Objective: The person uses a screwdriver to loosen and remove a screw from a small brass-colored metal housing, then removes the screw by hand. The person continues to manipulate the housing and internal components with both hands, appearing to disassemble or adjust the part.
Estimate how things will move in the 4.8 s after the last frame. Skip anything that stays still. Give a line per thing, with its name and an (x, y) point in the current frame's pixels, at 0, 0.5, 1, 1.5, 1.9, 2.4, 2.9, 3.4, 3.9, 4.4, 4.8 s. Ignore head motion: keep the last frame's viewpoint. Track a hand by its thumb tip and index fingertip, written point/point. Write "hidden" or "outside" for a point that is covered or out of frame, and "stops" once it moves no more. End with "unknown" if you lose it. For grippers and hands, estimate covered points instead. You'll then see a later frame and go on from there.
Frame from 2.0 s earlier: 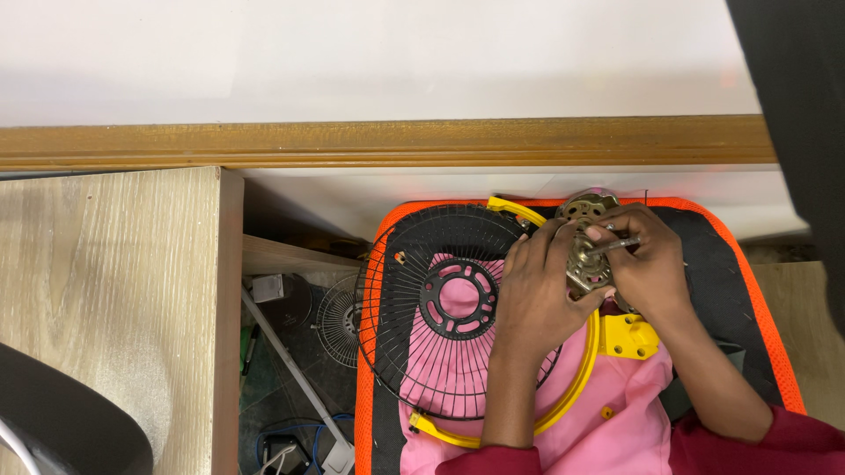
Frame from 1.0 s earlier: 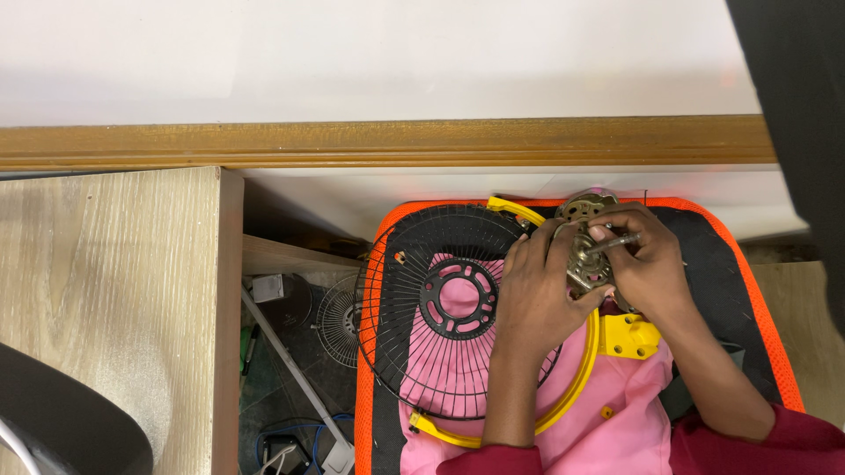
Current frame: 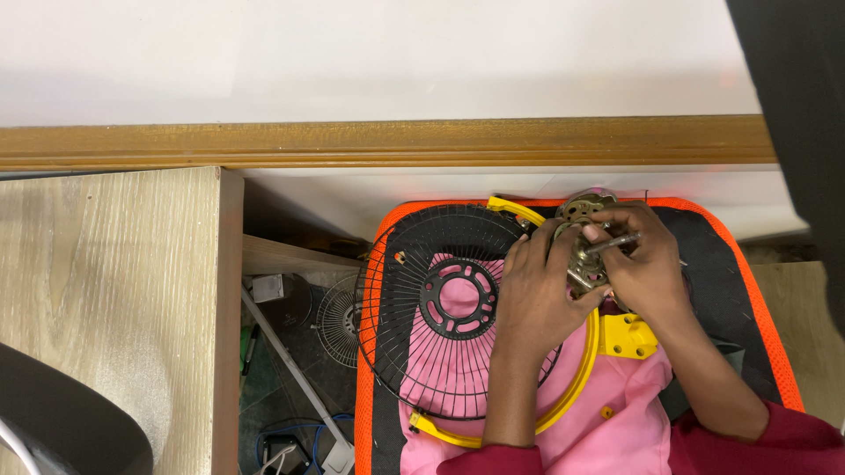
brass motor housing with shaft: (588, 259) (591, 267) (591, 268) stops
long silver screw: hidden (608, 241) (609, 243) (616, 260) stops
left hand: (608, 290)/(573, 225) (603, 298)/(579, 219) (615, 302)/(579, 221) (608, 308)/(588, 234) (599, 298)/(590, 238) stops
right hand: (591, 231)/(600, 220) (602, 244)/(605, 234) (615, 249)/(608, 235) (599, 259)/(609, 247) (614, 276)/(619, 256) (612, 273)/(624, 252) (607, 266)/(626, 260) (611, 269)/(625, 258) (605, 276)/(621, 258) (604, 279)/(615, 256) (606, 274)/(614, 256)

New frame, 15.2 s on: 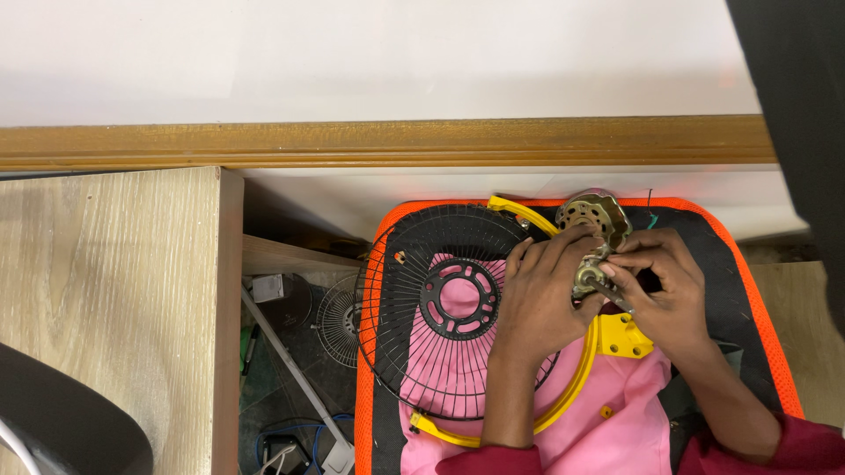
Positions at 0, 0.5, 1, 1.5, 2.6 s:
red and black screwdriver: hidden (693, 358) (693, 358) (693, 358) (729, 251)
left hand: (600, 298)/(596, 240) (596, 294)/(593, 240) (595, 293)/(591, 241) (599, 292)/(593, 239) (597, 287)/(607, 254)
right hand: (604, 268)/(616, 256) (634, 271)/(641, 252) (685, 244)/(693, 239) (687, 309)/(704, 248) (765, 246)/(755, 228)

